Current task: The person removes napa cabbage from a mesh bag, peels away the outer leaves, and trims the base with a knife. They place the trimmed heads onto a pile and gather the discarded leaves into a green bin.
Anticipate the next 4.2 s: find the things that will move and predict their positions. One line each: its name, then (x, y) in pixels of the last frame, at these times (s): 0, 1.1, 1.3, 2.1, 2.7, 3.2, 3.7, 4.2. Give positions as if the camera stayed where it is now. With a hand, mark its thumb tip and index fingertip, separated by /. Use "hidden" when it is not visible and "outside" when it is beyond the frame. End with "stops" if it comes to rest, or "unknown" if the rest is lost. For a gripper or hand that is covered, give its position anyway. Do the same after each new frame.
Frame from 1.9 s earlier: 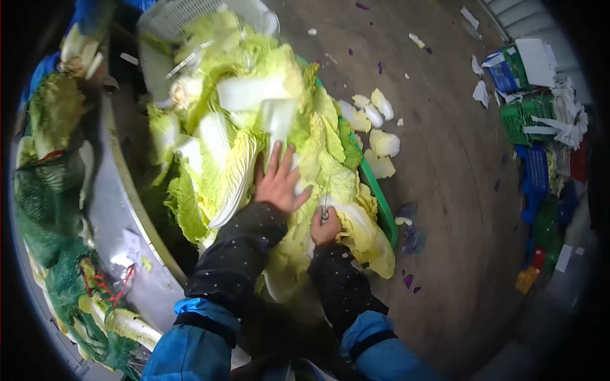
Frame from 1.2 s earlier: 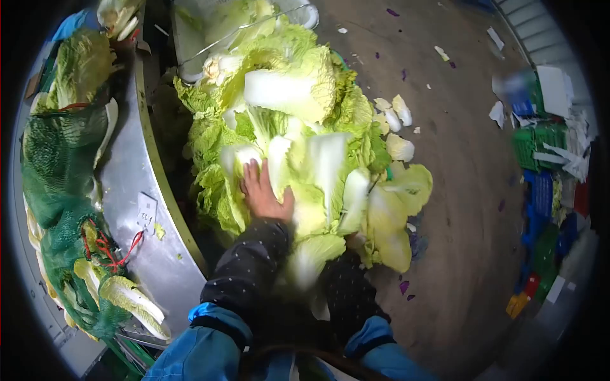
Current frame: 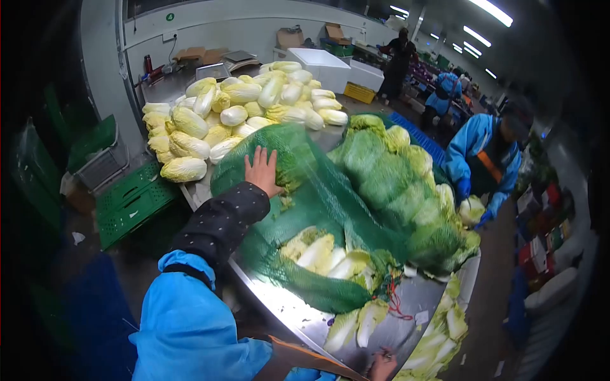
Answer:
curved knife: (398, 345) (341, 231) (324, 209) (385, 265) (423, 318) (387, 339) (412, 342) (435, 344)
opened green mesh bag: (295, 214) (289, 231) (295, 248) (302, 248) stops
napa cabbage head: (286, 157) (301, 234) (265, 251) (359, 281) (360, 330) (364, 336) (396, 335) (400, 339)
left hand: (282, 189)/(277, 153) (226, 167)/(234, 158) (231, 204)/(231, 194) (342, 248)/(342, 235) (375, 320)/(375, 308) (368, 321)/(353, 304) (377, 345)/(389, 325) (385, 349)/(393, 318)
right hand: (380, 355)/(380, 355) (332, 252)/(328, 247) (308, 233)/(307, 228) (350, 294)/(369, 266) (398, 335)/(403, 323) (378, 353)/(374, 342) (402, 349)/(416, 331) (424, 350)/(429, 345)

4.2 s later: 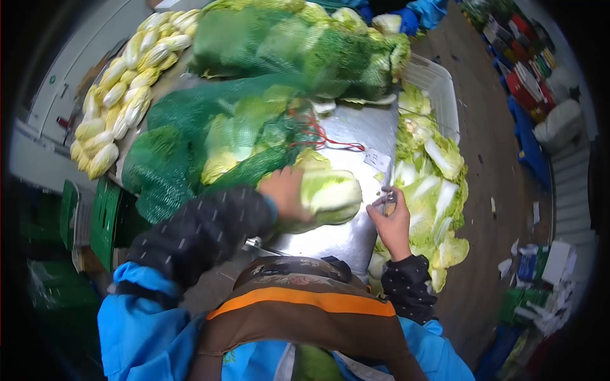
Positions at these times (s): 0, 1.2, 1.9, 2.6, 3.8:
curved knife: (388, 190) (350, 216) (352, 205) (354, 193) (362, 177)
napa cabbage head: (319, 197) (332, 210) (330, 208) (310, 214) (304, 225)
left hand: (308, 219)/(299, 170) (314, 238)/(312, 189) (314, 237)/(309, 188) (276, 244)/(278, 198) (313, 210)/(321, 206)
right hand: (373, 205)/(381, 195) (356, 243)/(362, 232) (361, 236)/(363, 229) (350, 208)/(348, 215) (332, 194)/(346, 188)

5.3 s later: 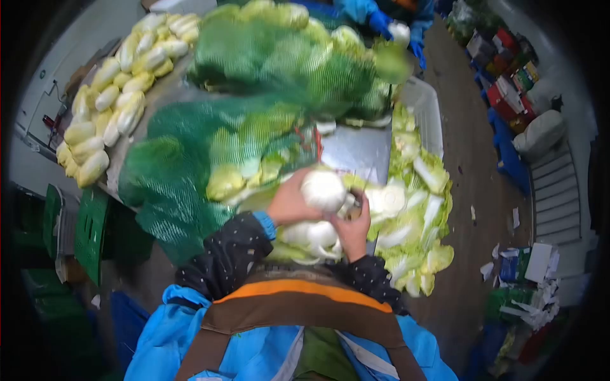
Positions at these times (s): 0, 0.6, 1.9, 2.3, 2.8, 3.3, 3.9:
curved knife: (351, 203) (346, 163) hidden hidden (379, 154) (362, 159) (371, 168)
napa cabbage head: (323, 193) (293, 96) (329, 179) (343, 168) (333, 160) (316, 181) (316, 174)
pale cabbage leaf: hidden hidden (286, 152) (269, 157) (281, 147) stops
left hand: (325, 216)/(316, 169) (283, 93)/(258, 52) (292, 188)/(292, 176) (280, 184)/(249, 163) (321, 198)/(301, 165) (254, 135)/(269, 131) (295, 182)/(306, 178)
right hand: (326, 215)/(354, 193) (322, 162)/(350, 132) (349, 197)/(325, 177) (333, 192)/(329, 173) (330, 192)/(343, 174) (338, 205)/(327, 183) (336, 196)/(340, 186)

